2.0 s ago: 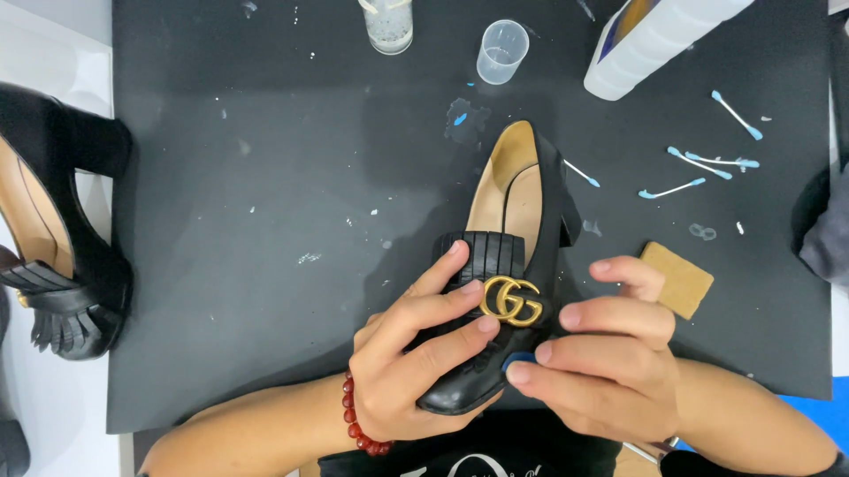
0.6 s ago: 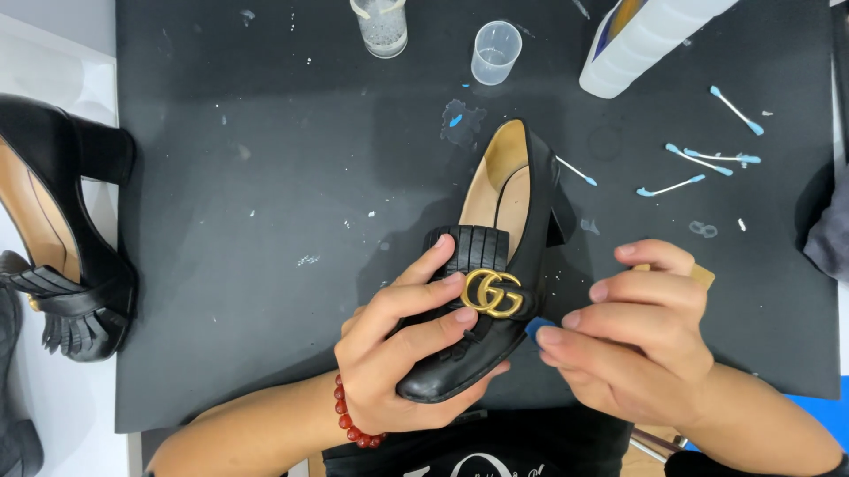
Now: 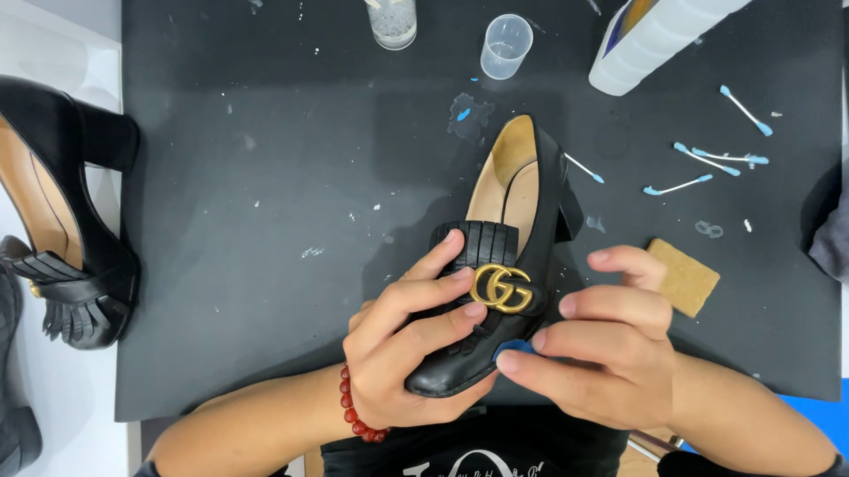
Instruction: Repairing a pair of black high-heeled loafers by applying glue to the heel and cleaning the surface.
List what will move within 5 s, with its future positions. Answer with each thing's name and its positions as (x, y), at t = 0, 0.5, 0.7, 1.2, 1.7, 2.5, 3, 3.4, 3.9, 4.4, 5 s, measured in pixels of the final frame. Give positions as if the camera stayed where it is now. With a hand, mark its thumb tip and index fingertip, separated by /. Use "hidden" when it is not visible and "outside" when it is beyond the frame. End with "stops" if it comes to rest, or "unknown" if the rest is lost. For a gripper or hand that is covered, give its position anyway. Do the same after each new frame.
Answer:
small blue and gray sanding pad: (512, 350) (527, 334) (517, 339) (519, 347) (515, 344) (530, 330) (525, 342) (525, 332) (531, 341) (520, 348) (546, 354)
left hand: (503, 352)/(474, 309) (509, 356)/(474, 309) (513, 364)/(482, 318) (506, 370)/(484, 319) (502, 365)/(481, 312) (507, 351)/(476, 305) (511, 364)/(484, 313) (509, 351)/(475, 305) (503, 354)/(475, 305) stops
right hand: (508, 359)/(503, 367) (523, 341)/(526, 343) (511, 357)/(517, 348) (514, 359)/(516, 356) (511, 362)/(512, 355) (529, 355)/(530, 339) (526, 366)/(525, 352) (524, 354)/(524, 340) (532, 356)/(530, 351) (519, 362)/(523, 355) (545, 366)/(551, 355)

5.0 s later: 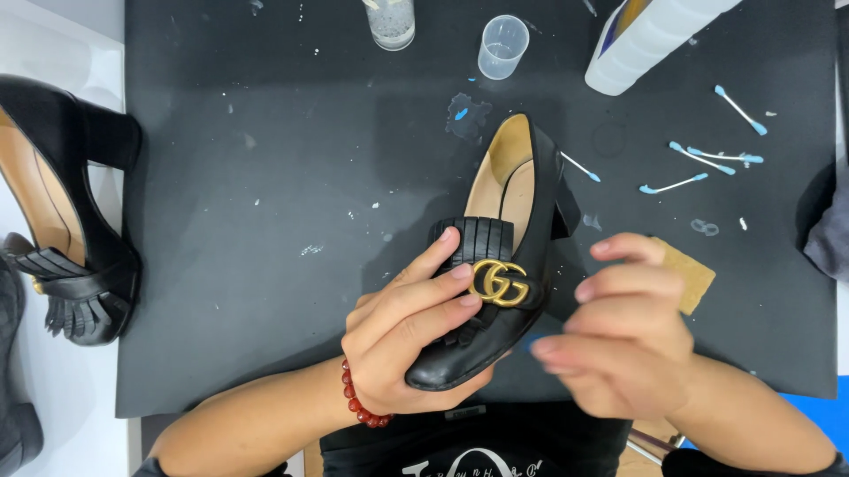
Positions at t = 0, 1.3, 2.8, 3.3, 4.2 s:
black high-heeled loafer with gold buckle: (499, 253) (505, 279) stops
small blue and gray sanding pad: (539, 343) (526, 352) (526, 370) (528, 364) (525, 361)
left hand: (492, 340)/(469, 297) (495, 434)/(492, 331) stops
right hand: (538, 356)/(544, 344) (524, 379)/(530, 356) (545, 395)/(534, 378) (546, 377)/(538, 366) (534, 392)/(529, 370)

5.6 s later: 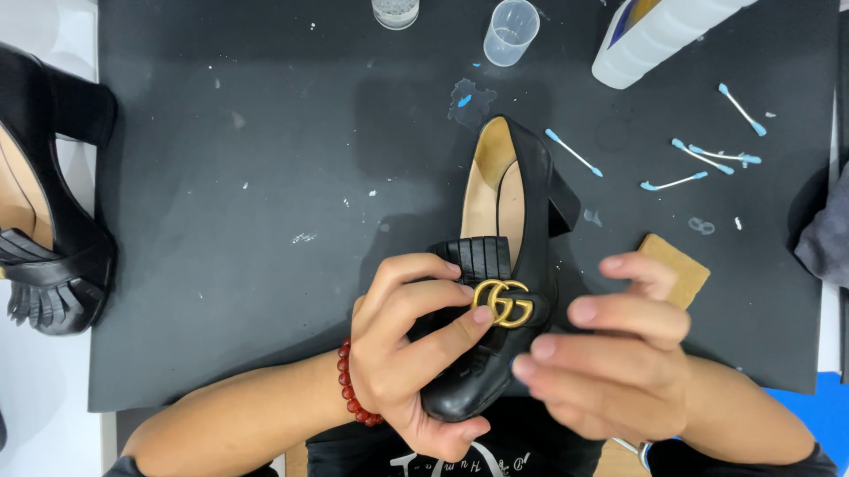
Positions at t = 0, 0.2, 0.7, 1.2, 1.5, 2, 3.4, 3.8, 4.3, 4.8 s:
black high-heeled loafer with gold buckle: (501, 268) (502, 265) (501, 267) (504, 267) (506, 266) (504, 269) (510, 264) (516, 273) (507, 269) (522, 260)
small blue and gray sanding pad: (521, 368) (534, 351) (528, 342) (523, 335) (519, 330) (506, 362) (591, 290) (496, 343) (509, 351) (517, 348)
left hand: (485, 419)/(485, 313) (484, 418)/(483, 308) (483, 422)/(480, 313) (479, 416)/(475, 308) (478, 418)/(471, 310) (489, 422)/(486, 313) (483, 386)/(480, 280) (486, 404)/(492, 302) (482, 412)/(489, 316) (484, 418)/(489, 313)
right hand: (535, 385)/(522, 370) (540, 363)/(535, 346) (529, 377)/(515, 360) (526, 369)/(515, 349) (531, 361)/(524, 334) (517, 373)/(514, 362) (600, 295)/(611, 281) (505, 360)/(504, 349) (507, 372)/(505, 355) (525, 355)/(522, 353)

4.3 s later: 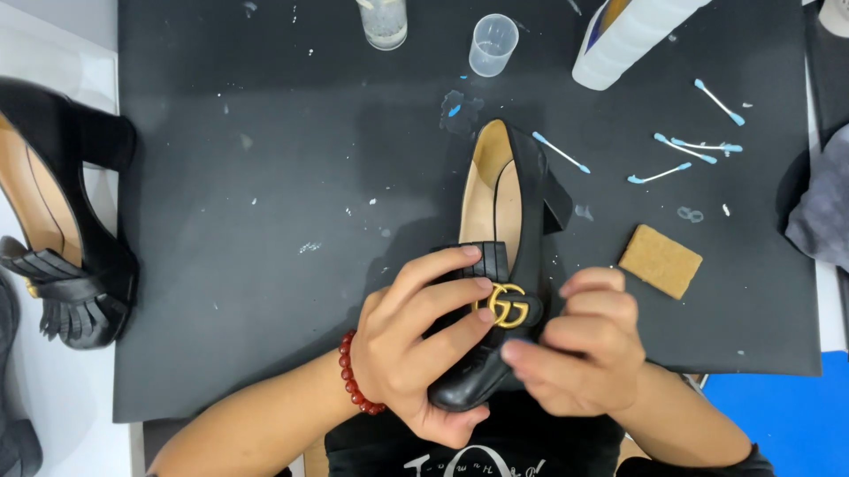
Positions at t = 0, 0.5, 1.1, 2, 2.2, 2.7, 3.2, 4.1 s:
black high-heeled loafer with gold buckle: (501, 265) (515, 256) (510, 235) (522, 250) (517, 258) (548, 262) (590, 222) (568, 221)
small blue and gray sanding pad: (512, 344) (519, 340) (594, 270) (669, 90) (679, 95) (722, 94) (806, 71) (695, 62)
left hand: (489, 401)/(488, 309) (490, 406)/(488, 307) (457, 356)/(458, 262) (366, 373)/(414, 297) (373, 385)/(414, 304) (421, 403)/(436, 319) (481, 325)/(425, 196) (477, 351)/(474, 318)
right hand: (512, 365)/(508, 348) (528, 348)/(523, 343) (604, 285)/(607, 270) (700, 94)/(652, 90) (710, 102)/(664, 97) (735, 135)/(699, 118) (808, 129)/(750, 96) (714, 85)/(681, 77)

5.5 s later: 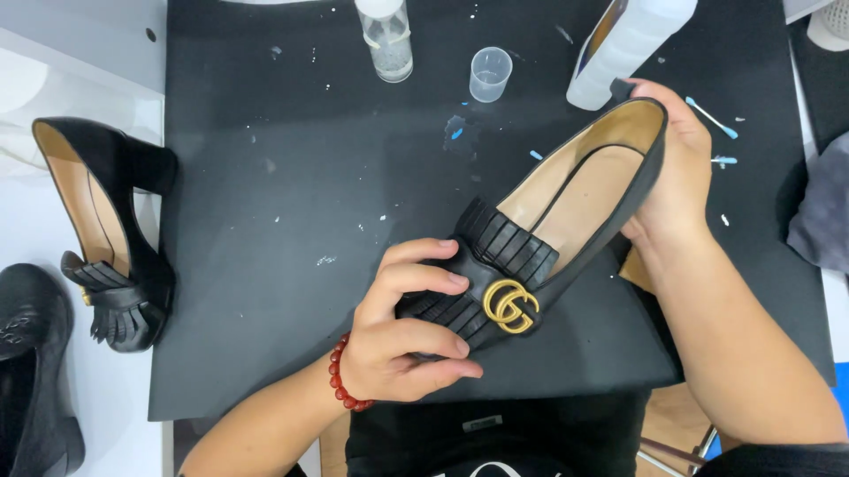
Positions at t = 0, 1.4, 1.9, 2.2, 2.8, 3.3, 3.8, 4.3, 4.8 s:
black high-heeled loafer with gold buckle: (544, 238) (482, 256) (481, 259) (481, 258) (478, 254) (474, 258) (477, 259) (480, 263) (477, 273)
left hand: (480, 373)/(459, 349) (482, 346)/(447, 303) (483, 344)/(445, 304) (484, 346)/(445, 302) (482, 350)/(447, 285) (468, 342)/(440, 284) (452, 348)/(438, 288) (462, 358)/(446, 296) (475, 367)/(435, 316)
right hand: (640, 95)/(625, 82) (491, 339)/(478, 321) (487, 337)/(475, 326) (482, 343)/(473, 326) (501, 351)/(478, 331) (485, 379)/(476, 338) (497, 347)/(484, 334) (486, 341)/(474, 330) (501, 357)/(498, 343)

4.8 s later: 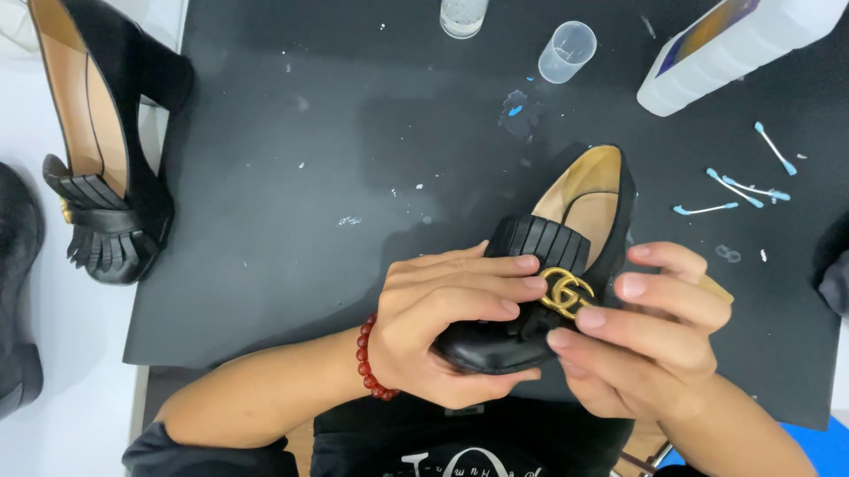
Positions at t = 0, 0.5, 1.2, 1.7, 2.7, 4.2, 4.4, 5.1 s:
black high-heeled loafer with gold buckle: (554, 265) (552, 271) (562, 267) (556, 266) (668, 241) (689, 210) (680, 205) (652, 271)
left hand: (528, 365)/(506, 304) (525, 376)/(507, 318) (530, 372)/(521, 311) (527, 365)/(516, 306) (554, 360)/(547, 295) (540, 298)/(508, 155) (549, 299)/(507, 155) (554, 374)/(557, 199)
right hand: (554, 358)/(554, 342) (556, 370)/(554, 356) (565, 377)/(565, 363) (551, 369)/(551, 358) outside outside outside outside

